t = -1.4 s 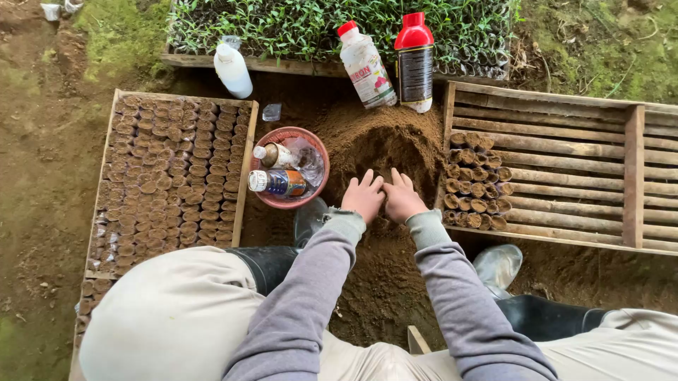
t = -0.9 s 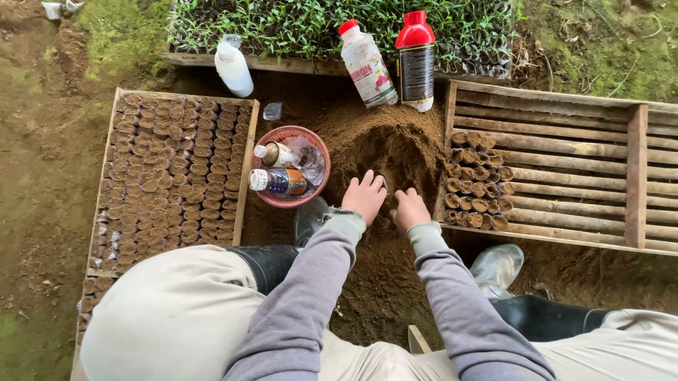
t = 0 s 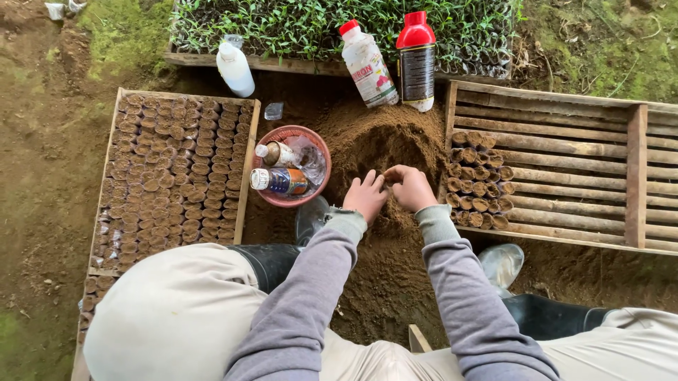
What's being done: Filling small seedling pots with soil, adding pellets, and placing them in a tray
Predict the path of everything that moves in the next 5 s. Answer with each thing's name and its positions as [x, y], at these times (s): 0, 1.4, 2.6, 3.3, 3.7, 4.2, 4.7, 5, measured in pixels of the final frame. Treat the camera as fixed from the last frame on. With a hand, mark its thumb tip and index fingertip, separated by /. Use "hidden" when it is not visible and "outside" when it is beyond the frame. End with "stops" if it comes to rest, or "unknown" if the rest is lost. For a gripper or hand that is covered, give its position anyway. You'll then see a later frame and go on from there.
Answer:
small clear plastic seedling bag: [387, 187] [386, 188] [383, 180] [391, 179] [386, 176] [376, 172] [365, 169] [363, 170]
left hand: [375, 201]/[386, 192] [371, 206]/[382, 197] [373, 182]/[364, 173] [377, 154]/[397, 176] [371, 149]/[390, 169] [359, 147]/[381, 165] [346, 149]/[378, 164] [342, 150]/[379, 164]
right hand: [398, 187]/[384, 176] [389, 190]/[384, 177] [387, 188]/[388, 185] [393, 188]/[393, 180] [385, 192]/[386, 172] [370, 188]/[370, 171] [382, 178]/[379, 170] [385, 205]/[378, 200]

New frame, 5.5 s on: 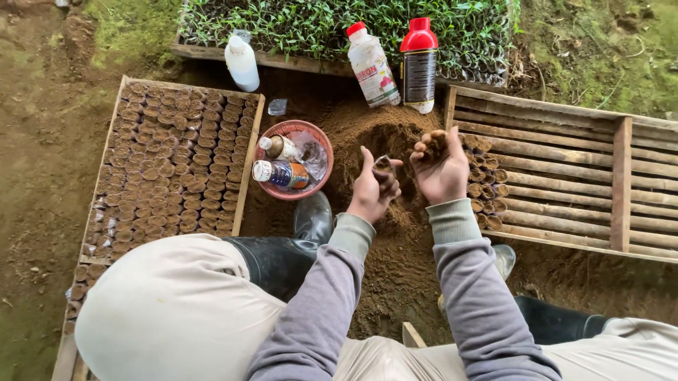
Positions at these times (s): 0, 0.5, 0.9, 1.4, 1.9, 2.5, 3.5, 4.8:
small clear plastic seedling bag: [382, 168] [407, 178] [410, 180] [407, 182] [399, 179] stops
left hand: [359, 148]/[403, 163] [386, 154]/[415, 184] [388, 157]/[413, 188] [386, 156]/[410, 187] [374, 156]/[409, 180] [369, 146]/[407, 171] [379, 147]/[407, 175] [378, 154]/[407, 177]
right hand: [455, 127]/[434, 134] [484, 124]/[447, 146] [485, 130]/[443, 160] [474, 130]/[439, 167] [485, 129]/[459, 160] [385, 173]/[394, 135] [387, 171]/[391, 141] [456, 131]/[438, 140]

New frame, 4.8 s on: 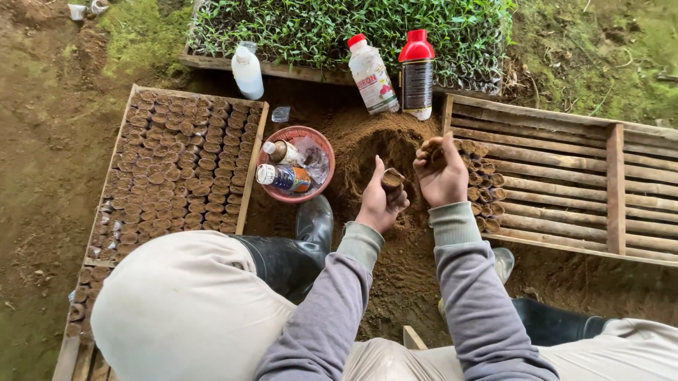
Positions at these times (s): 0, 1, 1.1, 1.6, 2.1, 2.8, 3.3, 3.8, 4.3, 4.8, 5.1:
small clear plastic seedling bag: [392, 181] [395, 184] [395, 183] [397, 181] [398, 181] [399, 183] [403, 181] [401, 181] [403, 181] [393, 175] [410, 175]
left hand: [376, 157]/[404, 179] [380, 151]/[402, 182] [381, 147]/[402, 183] [389, 154]/[409, 175] [394, 151]/[408, 176] [399, 145]/[409, 174] [398, 155]/[413, 178] [398, 156]/[406, 183] [395, 159]/[408, 169] [380, 163]/[397, 165] [380, 162]/[417, 155]
right hand: [450, 134]/[433, 142] [407, 149]/[395, 141] [399, 159]/[394, 137] [385, 180]/[390, 141] [392, 169]/[397, 139] [398, 171]/[401, 143] [391, 179]/[397, 145] [400, 170]/[407, 140] [409, 161]/[414, 137] [388, 177]/[391, 157] [403, 178]/[405, 162]

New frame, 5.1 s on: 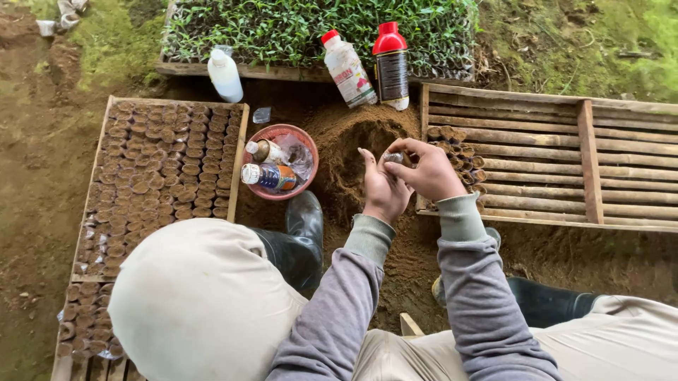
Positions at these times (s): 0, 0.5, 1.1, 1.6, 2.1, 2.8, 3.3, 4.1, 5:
small clear plastic seedling bag: [393, 162] [480, 165] [494, 179] [488, 142] [471, 141] [471, 144] [475, 147] [469, 139] [469, 139]
left hand: [363, 152]/[399, 143] [476, 140]/[461, 127] [438, 205]/[412, 174] [432, 188]/[416, 148] [415, 180]/[413, 130] [398, 185]/[410, 124] [397, 191]/[405, 125] [430, 191]/[413, 169] [323, 175]/[311, 144]
right hand: [386, 165]/[387, 149] [471, 175]/[476, 161] [488, 185]/[497, 176] [483, 146]/[489, 140] [468, 146]/[472, 138] [466, 145]/[469, 139] [472, 142]/[476, 138] [394, 152]/[405, 137] [315, 164]/[330, 149]

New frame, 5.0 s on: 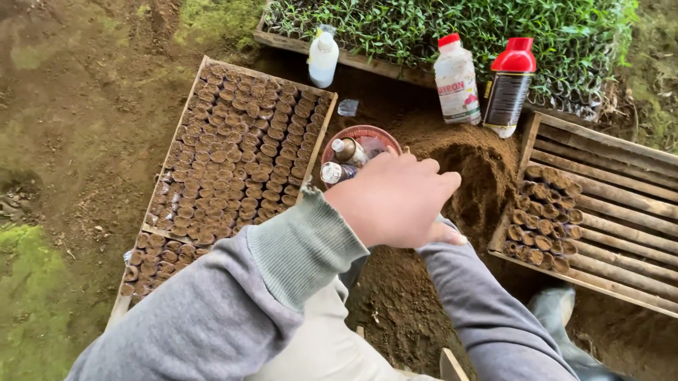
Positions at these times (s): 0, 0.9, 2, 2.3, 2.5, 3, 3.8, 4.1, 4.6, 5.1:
small clear plastic seedling bag: hidden hidden [475, 184] [502, 189] [503, 186] [506, 182] [531, 190] [529, 185] [525, 187] [521, 191]
small clear plastic seedling bag: hidden hidden [434, 183] [441, 189] [441, 190] [441, 189] [459, 179] [443, 191] [442, 196] [444, 190]
left hand: [454, 238]/[441, 194] [465, 205]/[449, 189] [487, 233]/[483, 181] [497, 203]/[507, 161] [486, 193]/[501, 154] [501, 190]/[520, 153] [520, 211]/[525, 197] [516, 198]/[521, 187] [518, 193]/[520, 184] [510, 188]/[518, 177]
right hand: [403, 184]/[418, 168] [423, 175]/[426, 169] [482, 191]/[502, 170] [497, 197]/[525, 165] [509, 202]/[533, 167] [510, 199]/[520, 165] [524, 196]/[558, 163] [511, 203]/[545, 166] [508, 206]/[541, 169] [528, 202]/[552, 168]

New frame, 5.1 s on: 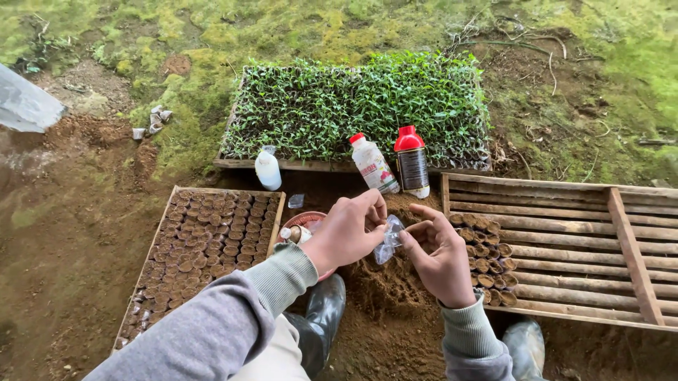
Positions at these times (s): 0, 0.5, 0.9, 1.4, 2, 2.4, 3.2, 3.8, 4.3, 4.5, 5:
small clear plastic seedling bag: [393, 229] [399, 231] [404, 233] [412, 229] [413, 234] [409, 238] [395, 241] [395, 254] [395, 264] stops
left hand: [383, 228]/[383, 219] [396, 227]/[392, 219] [392, 231]/[390, 223] [384, 234]/[392, 234] [381, 263]/[408, 243] [386, 283]/[405, 249] [374, 280]/[390, 247] [374, 291]/[387, 267] [384, 287]/[394, 273] [387, 282]/[394, 274] [395, 282]/[395, 277]
right hand: [403, 236]/[412, 207] [416, 223]/[407, 210] [416, 229]/[417, 212] [427, 228]/[428, 211] [424, 232]/[426, 212] [419, 238]/[420, 221] [408, 285]/[422, 286] [417, 254]/[427, 252] [410, 276]/[407, 258] [403, 269]/[404, 259] [401, 257]/[401, 254]

